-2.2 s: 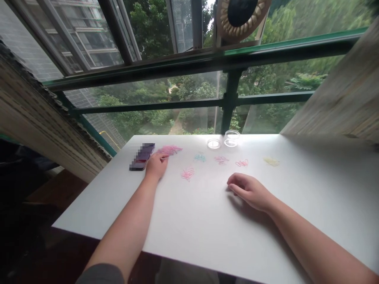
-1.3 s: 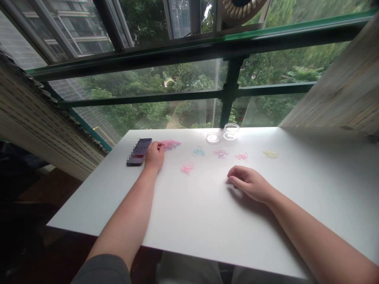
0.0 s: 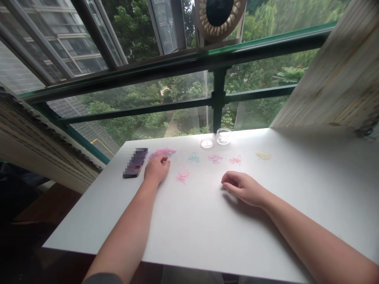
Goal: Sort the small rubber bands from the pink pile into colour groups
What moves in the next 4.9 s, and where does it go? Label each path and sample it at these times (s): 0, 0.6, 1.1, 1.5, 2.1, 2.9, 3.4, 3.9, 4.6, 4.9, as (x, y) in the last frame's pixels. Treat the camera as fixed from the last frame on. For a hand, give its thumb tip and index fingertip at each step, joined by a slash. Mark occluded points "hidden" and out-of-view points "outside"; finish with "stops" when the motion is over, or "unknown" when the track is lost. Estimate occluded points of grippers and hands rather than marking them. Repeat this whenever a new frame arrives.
small pale blue rubber band: hidden hidden (225, 177) (226, 182) (226, 184) (224, 181) (224, 181) (224, 180) (219, 179) (207, 171)
left hand: (170, 162)/(169, 159) (174, 159)/(175, 160) (223, 177)/(224, 177) (224, 186)/(225, 186) (222, 186)/(222, 186) (220, 182)/(221, 180) (219, 182)/(221, 180) (218, 181)/(219, 180) (214, 180)/(215, 179) (205, 172)/(205, 171)
right hand: (226, 185)/(225, 187) (226, 186)/(225, 189) (227, 179)/(226, 178) (226, 180)/(225, 180) (227, 182)/(228, 183) (228, 180)/(230, 184) (229, 181)/(230, 184) (228, 179)/(229, 181) (227, 184)/(229, 187) (228, 185)/(228, 187)

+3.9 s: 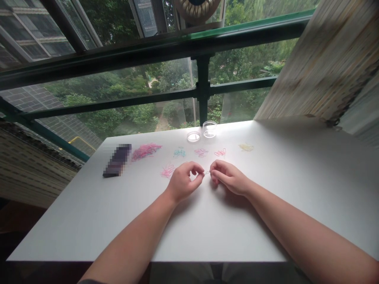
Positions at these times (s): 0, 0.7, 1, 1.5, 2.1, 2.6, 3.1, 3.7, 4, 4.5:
small pale blue rubber band: (207, 174) (202, 173) (191, 166) hidden hidden hidden hidden hidden hidden hidden
left hand: (201, 175)/(203, 174) (197, 174)/(199, 173) (189, 167)/(189, 165) (175, 152)/(175, 151) (176, 152)/(176, 151) (167, 147)/(167, 146) (135, 160)/(135, 159) (153, 158)/(155, 158) (152, 157)/(154, 158) (151, 157)/(152, 159)

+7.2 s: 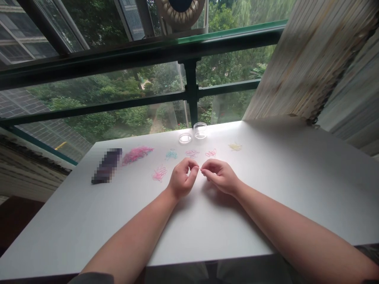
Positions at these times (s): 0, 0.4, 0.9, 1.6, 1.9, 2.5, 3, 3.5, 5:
small pink rubber band: (200, 169) (200, 167) (200, 168) (202, 170) (202, 169) (201, 169) (202, 170) (204, 174) (203, 178)
left hand: (196, 169)/(197, 170) (196, 168)/(197, 169) (195, 167)/(196, 168) (200, 170)/(200, 172) (200, 170)/(200, 172) (199, 168)/(200, 169) (200, 172)/(200, 173) (202, 175)/(202, 176) (201, 180)/(199, 180)
right hand: (202, 172)/(203, 174) (204, 170)/(203, 172) (203, 172)/(204, 171) (203, 173)/(205, 173) (203, 172)/(206, 174) (204, 173)/(205, 173) (204, 173)/(205, 174) (206, 176)/(209, 177) (208, 178)/(209, 177)

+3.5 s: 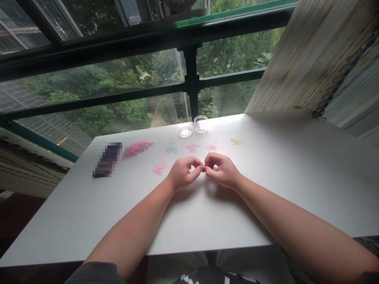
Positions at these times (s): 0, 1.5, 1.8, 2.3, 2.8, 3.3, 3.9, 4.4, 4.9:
left hand: (202, 168)/(203, 170) (201, 174)/(199, 173) (199, 170)/(198, 170) (202, 168)/(197, 166) (199, 170)/(200, 165) (198, 171)/(198, 173) (205, 172)/(199, 170) (202, 176)/(198, 174) (204, 173)/(201, 172)
right hand: (206, 170)/(209, 170) (208, 172)/(210, 170) (209, 170)/(208, 165) (207, 170)/(208, 163) (206, 168)/(214, 158) (206, 170)/(212, 160) (206, 168)/(212, 159) (212, 170)/(211, 163) (210, 171)/(207, 167)

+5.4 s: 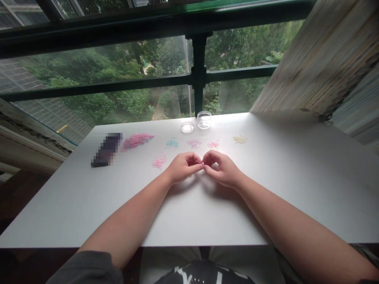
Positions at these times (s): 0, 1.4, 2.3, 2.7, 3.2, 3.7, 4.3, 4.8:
small pink rubber band: (203, 164) (196, 158) (158, 158) hidden hidden hidden hidden hidden
small pink rubber band: hidden hidden hidden hidden hidden hidden (124, 156) (192, 153)
left hand: (205, 167)/(201, 166) (190, 159)/(192, 158) (155, 159)/(158, 157) (153, 154)/(156, 153) (120, 143)/(129, 142) (120, 159)/(119, 150) (125, 159)/(126, 155) (187, 155)/(188, 149)

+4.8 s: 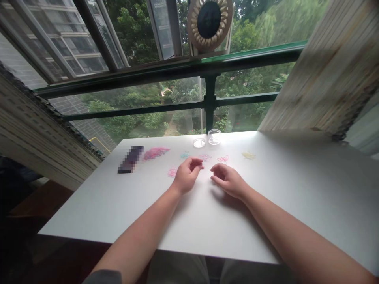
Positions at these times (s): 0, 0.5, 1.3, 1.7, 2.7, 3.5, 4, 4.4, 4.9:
small pink rubber band: (203, 165) (210, 172) stops
left hand: (199, 166)/(200, 161) (209, 172)/(207, 168) (210, 173)/(207, 168) (210, 173)/(208, 169) (214, 178)/(212, 176) (212, 176)/(213, 175) stops

